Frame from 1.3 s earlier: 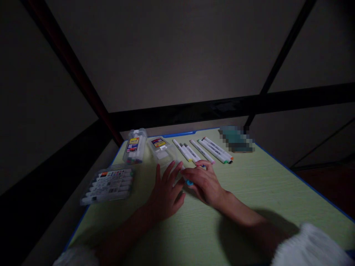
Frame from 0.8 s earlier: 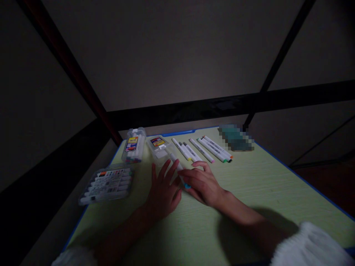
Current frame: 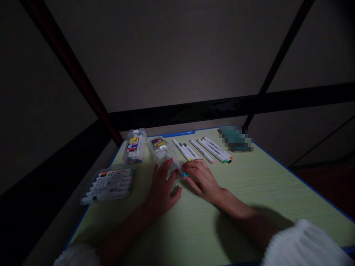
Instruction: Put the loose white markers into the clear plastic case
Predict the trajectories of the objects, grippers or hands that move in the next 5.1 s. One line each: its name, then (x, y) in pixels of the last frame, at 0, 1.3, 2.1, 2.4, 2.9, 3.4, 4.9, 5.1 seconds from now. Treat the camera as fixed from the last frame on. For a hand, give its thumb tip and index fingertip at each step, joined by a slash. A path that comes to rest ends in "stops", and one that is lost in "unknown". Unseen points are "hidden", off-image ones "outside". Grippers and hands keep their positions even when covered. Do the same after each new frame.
open clear plastic marker case: (164, 154) (169, 155) (173, 158) stops
left hand: (178, 186)/(180, 171) (180, 187)/(185, 181) (185, 193)/(188, 187) (185, 193)/(187, 189) stops

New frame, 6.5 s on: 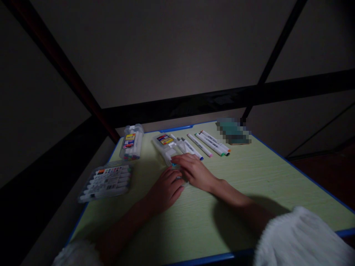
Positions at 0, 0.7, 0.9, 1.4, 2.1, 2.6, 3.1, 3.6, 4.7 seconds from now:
right hand: (183, 169)/(170, 163) (182, 169)/(169, 160) (182, 169)/(168, 160) (182, 169)/(168, 160) (182, 168)/(171, 163) (184, 164)/(178, 165) (187, 161)/(180, 160) (190, 158)/(184, 157) (194, 156)/(187, 155)

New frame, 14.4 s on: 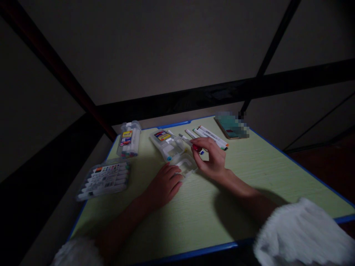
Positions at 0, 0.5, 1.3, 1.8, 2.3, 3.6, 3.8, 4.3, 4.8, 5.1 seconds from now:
white marker with red cap: (190, 143) (191, 146) (190, 144) (196, 143) (201, 148) (191, 152) (189, 151) (186, 152) (184, 152) (182, 153)
right hand: (194, 151)/(191, 145) (193, 154)/(193, 146) (192, 146)/(191, 141) (196, 146)/(198, 139) (200, 151)/(207, 138) (190, 156)/(188, 147) (189, 156)/(187, 150) (188, 156)/(183, 152) (187, 157)/(182, 153) (187, 158)/(181, 156)

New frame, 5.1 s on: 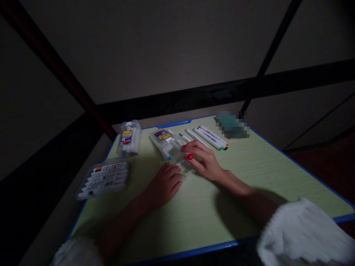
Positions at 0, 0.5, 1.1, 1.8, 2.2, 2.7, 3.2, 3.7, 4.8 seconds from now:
right hand: (187, 158)/(181, 155) (186, 158)/(181, 155) (184, 160)/(179, 157) (183, 161)/(178, 159) (183, 161)/(178, 159) (183, 162)/(178, 158) (183, 162)/(178, 160) (182, 163)/(178, 161) (182, 165)/(178, 163)

